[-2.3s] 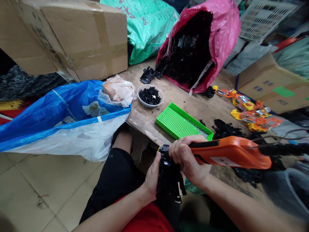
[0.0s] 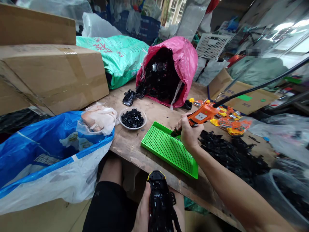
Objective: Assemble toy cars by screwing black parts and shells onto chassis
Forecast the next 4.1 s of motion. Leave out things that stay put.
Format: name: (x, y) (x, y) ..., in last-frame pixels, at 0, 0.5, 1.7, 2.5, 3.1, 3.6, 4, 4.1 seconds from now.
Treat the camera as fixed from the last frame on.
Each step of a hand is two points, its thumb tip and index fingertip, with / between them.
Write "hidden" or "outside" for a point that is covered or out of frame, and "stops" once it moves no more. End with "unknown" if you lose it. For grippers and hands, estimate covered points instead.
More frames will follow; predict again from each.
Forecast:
orange electric screwdriver: (196, 119) (195, 118) (225, 204) (210, 197) (207, 186) (225, 160) (225, 146) (227, 143)
black and yellow toy car: (161, 202) hidden (164, 207) stops
right hand: (181, 115)/(184, 117) (182, 114)/(184, 117) (182, 193)/(183, 197) (172, 187)/(175, 192) (172, 174)/(179, 177) (192, 149)/(200, 153) (199, 140)/(201, 140) (202, 137)/(203, 136)

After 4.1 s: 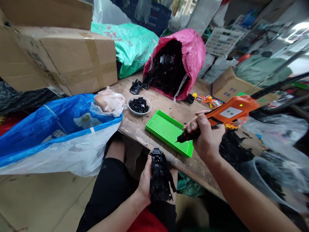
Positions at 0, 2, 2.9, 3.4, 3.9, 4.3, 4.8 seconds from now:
orange electric screwdriver: (217, 118) (192, 106) (223, 115) (208, 144) (195, 144) (192, 146) (184, 147)
right hand: (199, 113)/(200, 115) (183, 99)/(185, 103) (202, 105)/(204, 114) (174, 139)/(179, 146) (168, 141)/(172, 145) (165, 143)/(168, 147) (158, 145)/(163, 146)

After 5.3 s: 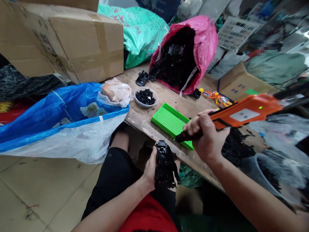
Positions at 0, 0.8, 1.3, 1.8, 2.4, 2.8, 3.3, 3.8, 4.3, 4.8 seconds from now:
orange electric screwdriver: (227, 119) (224, 94) (229, 92) (235, 91) (236, 89) (232, 90) (222, 92) stops
black and yellow toy car: (165, 164) (163, 164) (163, 165) (163, 165) (162, 165) (162, 165) (162, 165) (162, 166) (166, 173) (168, 179)
left hand: (155, 148)/(171, 154) (154, 147)/(172, 156) (155, 147)/(172, 157) (155, 147)/(169, 157) (156, 147)/(168, 156) (156, 147)/(168, 156) (155, 148)/(168, 156) (154, 147)/(169, 156) (160, 153)/(174, 160) (162, 157)/(173, 164)
right hand: (199, 113)/(202, 116) (187, 120)/(193, 111) (187, 122)/(187, 119) (188, 123)/(186, 121) (188, 122)/(185, 121) (190, 122)/(186, 122) (194, 125)/(190, 125) (190, 132)/(186, 130) (172, 151)/(168, 149) (172, 156)/(168, 153)

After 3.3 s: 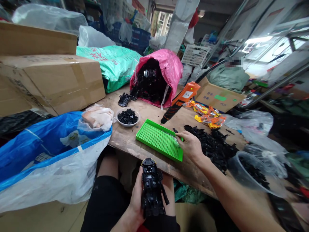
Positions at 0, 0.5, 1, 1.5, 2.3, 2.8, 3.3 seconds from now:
black and yellow toy car: (152, 188) (152, 188) (155, 197) (157, 205) (159, 212) (157, 210) (157, 214)
left hand: (143, 168)/(157, 175) (142, 168)/(158, 175) (146, 175)/(162, 179) (148, 179)/(163, 183) (149, 183)/(162, 187) stops
right hand: (177, 137)/(173, 137) (172, 145)/(168, 144) (157, 170)/(154, 168) (158, 175)/(154, 172) (157, 182)/(155, 178) (159, 178)/(154, 174) (167, 181)/(162, 180)

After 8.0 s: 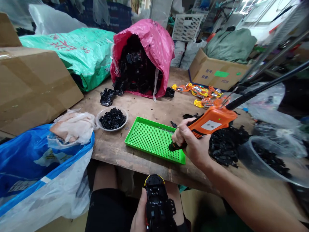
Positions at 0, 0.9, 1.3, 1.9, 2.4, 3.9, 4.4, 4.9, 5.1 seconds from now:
orange electric screwdriver: (202, 127) (220, 139) (221, 139) (251, 152) (225, 216) outside hidden (236, 161) (210, 132)
black and yellow toy car: hidden hidden (158, 202) (163, 212) (169, 227) outside outside outside outside
right hand: (179, 124)/(183, 128) (192, 136)/(196, 140) (191, 137)/(195, 140) (215, 142)/(218, 149) (186, 190)/(186, 188) (174, 220)/(184, 220) outside/(189, 219) (190, 154)/(195, 144) (183, 139)/(189, 123)

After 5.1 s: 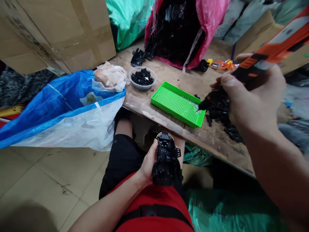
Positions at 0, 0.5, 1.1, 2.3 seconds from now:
orange electric screwdriver: (256, 64) (237, 41) stops
black and yellow toy car: (166, 159) (163, 157) (165, 158) (133, 134)
left hand: (156, 141)/(176, 149) (151, 138)/(171, 146) (155, 136)/(169, 140) (114, 129)/(130, 123)
right hand: (222, 77)/(234, 62) (196, 107)/(209, 80) (165, 136)/(159, 131) (151, 148)/(143, 134)

